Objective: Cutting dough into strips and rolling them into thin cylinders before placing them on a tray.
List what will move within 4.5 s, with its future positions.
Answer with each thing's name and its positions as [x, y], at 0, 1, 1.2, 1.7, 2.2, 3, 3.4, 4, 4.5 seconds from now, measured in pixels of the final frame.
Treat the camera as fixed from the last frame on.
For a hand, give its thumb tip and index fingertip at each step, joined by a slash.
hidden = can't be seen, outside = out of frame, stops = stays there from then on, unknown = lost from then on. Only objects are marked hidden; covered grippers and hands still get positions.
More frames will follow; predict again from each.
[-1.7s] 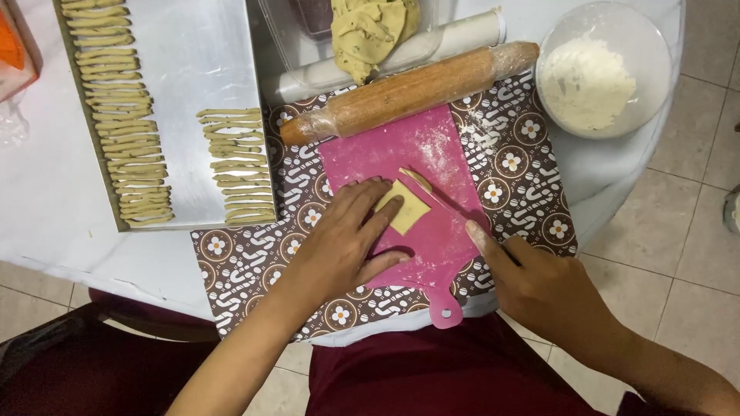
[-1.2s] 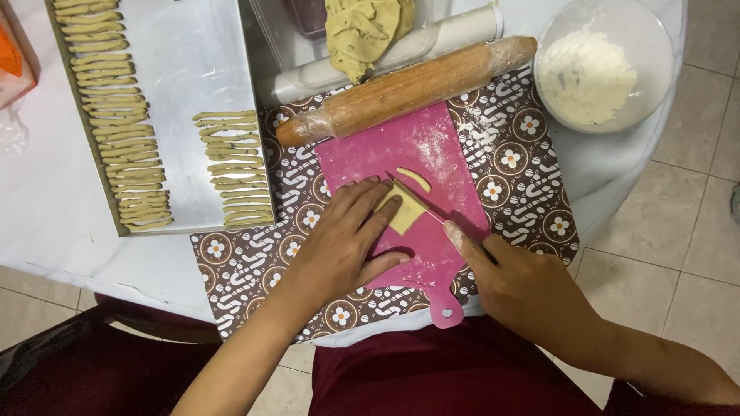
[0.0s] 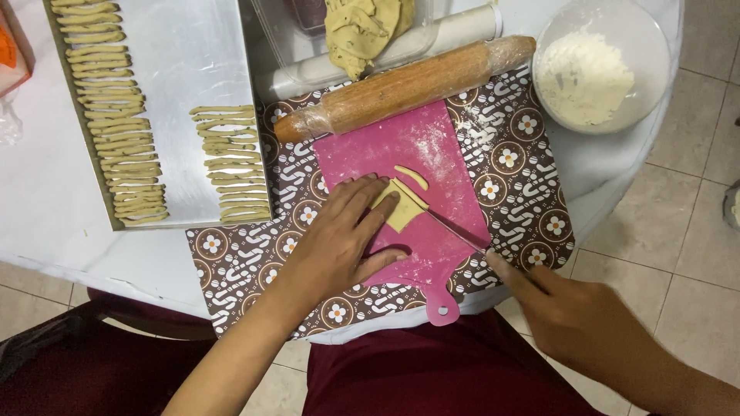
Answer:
kitchen knife with dark handle: [483, 251] [435, 227] [441, 230] [460, 246] [436, 224] [428, 228] stops
right hand: [533, 295]/[490, 259] [479, 262]/[449, 236] [481, 271]/[445, 228] [504, 287]/[463, 248] [479, 258]/[451, 236] [471, 264]/[434, 224] [471, 263]/[434, 225] [472, 262]/[434, 224] [467, 257]/[431, 224]

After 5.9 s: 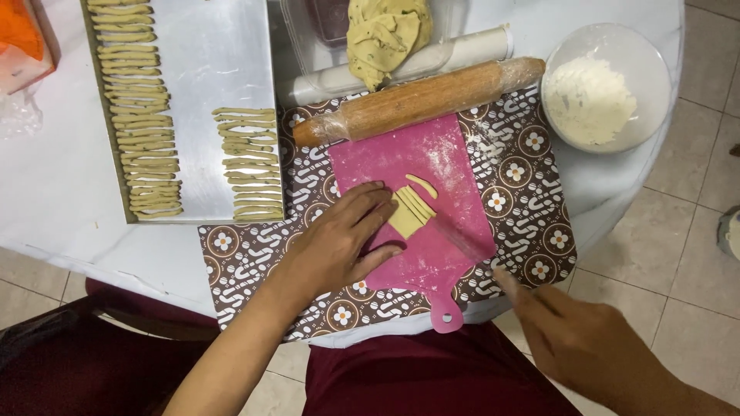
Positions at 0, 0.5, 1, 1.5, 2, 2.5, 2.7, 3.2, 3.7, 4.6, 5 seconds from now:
kitchen knife with dark handle: [488, 261] [443, 238] [441, 240] [434, 239] [432, 235] [459, 266] [476, 264] [429, 240] [426, 240] [471, 272] [433, 239]
left hand: [405, 251]/[400, 205] [400, 245]/[398, 207] [402, 244]/[399, 207] [401, 243]/[399, 206] [403, 242]/[399, 205] [401, 244]/[399, 205] [397, 244]/[395, 204] [395, 238]/[393, 205] stops
right hand: [526, 311]/[495, 273] [483, 277]/[448, 240] [474, 279]/[447, 243] [472, 276]/[439, 239] [468, 277]/[437, 237] [493, 307]/[463, 270] [502, 307]/[477, 271] [466, 278]/[435, 243] [463, 281]/[432, 239] [501, 318]/[474, 280] [466, 274]/[439, 241]

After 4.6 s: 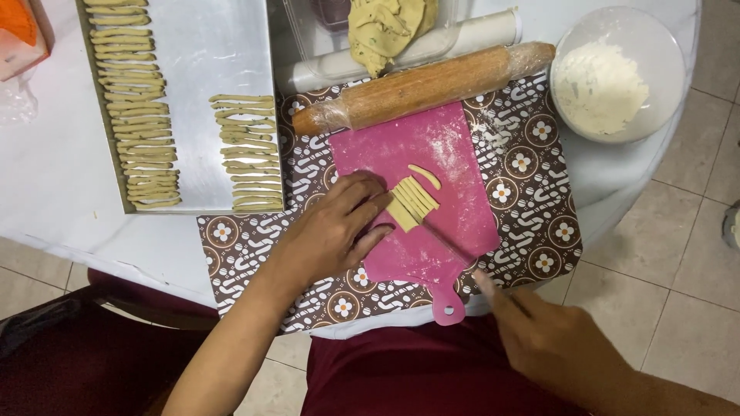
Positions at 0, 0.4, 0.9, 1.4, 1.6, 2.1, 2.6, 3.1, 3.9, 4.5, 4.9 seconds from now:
kitchen knife with dark handle: [474, 266] [436, 232] [425, 235] [427, 240] [436, 248] [472, 258] [426, 242] [425, 245] [420, 241] [426, 246] [424, 241]
left hand: [395, 230]/[396, 193] [392, 228]/[392, 199] [391, 228]/[391, 199] [392, 228]/[391, 199] [393, 227]/[392, 198] [389, 227]/[389, 201] [387, 226]/[386, 206] [382, 214]/[379, 195] [374, 215]/[381, 202] [384, 220]/[386, 204] [411, 241]/[386, 199]
right hand: [505, 312]/[478, 273] [470, 268]/[442, 234] [459, 273]/[433, 236] [462, 283]/[433, 243] [473, 284]/[442, 249] [499, 296]/[472, 259] [452, 278]/[432, 243] [456, 280]/[430, 245] [462, 282]/[427, 243] [465, 283]/[433, 247] [467, 277]/[430, 242]

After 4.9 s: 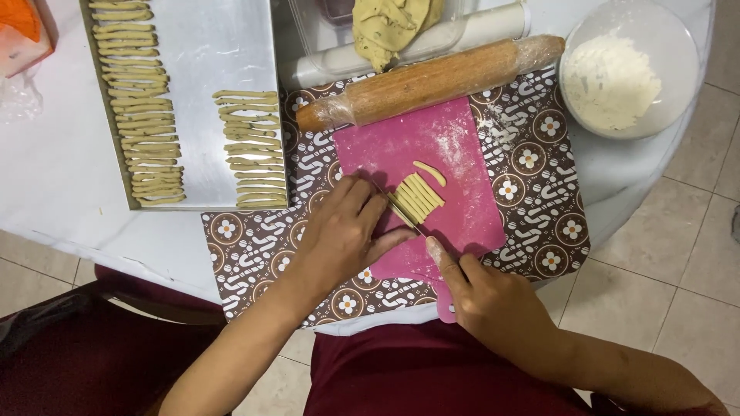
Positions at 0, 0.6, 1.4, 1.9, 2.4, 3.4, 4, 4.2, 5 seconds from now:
kitchen knife with dark handle: [427, 237] [427, 238] [429, 238] [429, 238] [429, 237] [483, 179] [483, 159] [473, 157] [476, 155]
metal baking tray with dough strips: [190, 66] [190, 66] [190, 66] [190, 66] [190, 66] [190, 66] [190, 66] [190, 66] [204, 157]
small dough scrap: hidden [401, 217] [371, 200] hidden hidden [327, 23] stops
left hand: [414, 237]/[389, 195] [407, 225]/[388, 206] [369, 204]/[368, 206] [365, 33]/[367, 34] [328, 44]/[345, 27] [404, 235]/[389, 183] [344, 190]/[324, 168] [171, 119]/[136, 107] [105, 183]/[140, 195]
right hand: [471, 273]/[433, 238] [473, 279]/[434, 239] [472, 278]/[435, 237] [473, 279]/[437, 241] [472, 278]/[438, 241] [505, 205]/[497, 174] [481, 182]/[469, 164] [460, 181]/[454, 170] [465, 176]/[463, 169]

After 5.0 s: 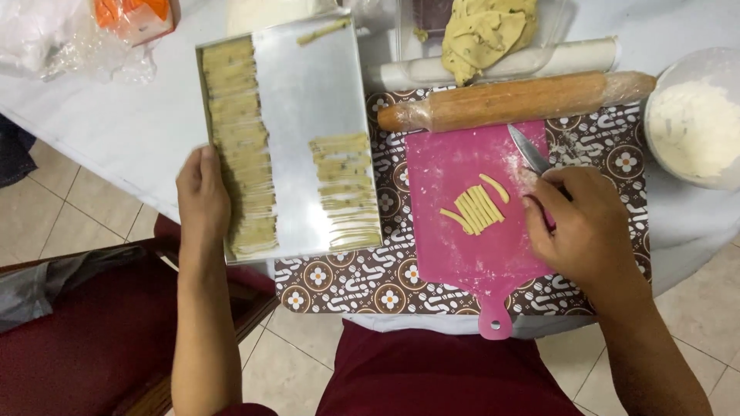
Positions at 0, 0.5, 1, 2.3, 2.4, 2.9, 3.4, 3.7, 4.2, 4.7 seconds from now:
metal baking tray with dough strips: [289, 139] [324, 221] [327, 230] stops
curved dough strip: [495, 186] [495, 186] [497, 186] [503, 174] [503, 174] [442, 201] [366, 217] [356, 214] [354, 216] [364, 216]
left hand: [208, 147]/[231, 162] [251, 235]/[260, 219] [271, 236]/[262, 246] [486, 178]/[490, 167] [483, 176]/[489, 165] [420, 211]/[417, 213] [345, 229]/[340, 225] [359, 224]/[362, 213] [340, 224]/[342, 220] [340, 225]/[345, 223]
right hand: [533, 195]/[532, 187] [508, 205]/[525, 197] [514, 195]/[520, 194] [518, 183]/[522, 175] [518, 185]/[522, 179] [469, 199]/[474, 203] [393, 210]/[402, 220] [375, 206]/[385, 217] [379, 208]/[387, 218] [396, 209]/[400, 216]

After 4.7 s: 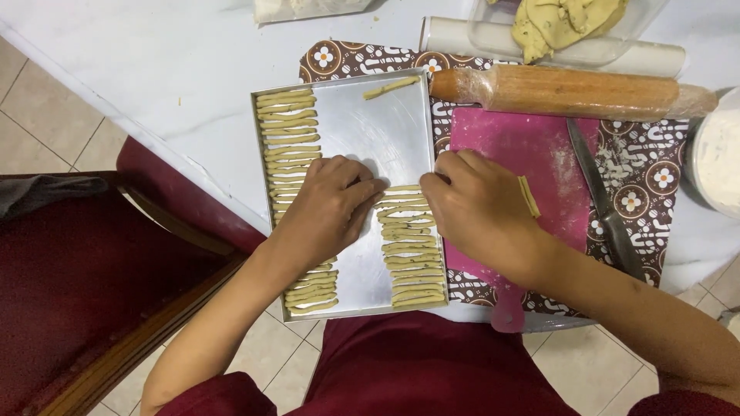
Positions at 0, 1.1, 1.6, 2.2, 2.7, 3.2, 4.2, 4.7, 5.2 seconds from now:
thin dough strip: [532, 195] [532, 195] [532, 195] [532, 195] [532, 195] [535, 193] [549, 185] [553, 191] [556, 195]
left hand: [377, 195]/[382, 192] [379, 194]/[377, 194] [371, 195]/[373, 195] [476, 190]/[472, 184] [524, 186]/[525, 175] [530, 191]/[534, 179] [543, 179]/[553, 168] [542, 174]/[561, 165] [545, 178]/[552, 169]
right hand: [437, 186]/[440, 195] [436, 188]/[442, 199] [440, 193]/[449, 202] [549, 219]/[549, 193] [544, 211]/[552, 201] [556, 206]/[560, 205] [577, 196]/[577, 198] [575, 203]/[585, 199] [577, 210]/[580, 205]

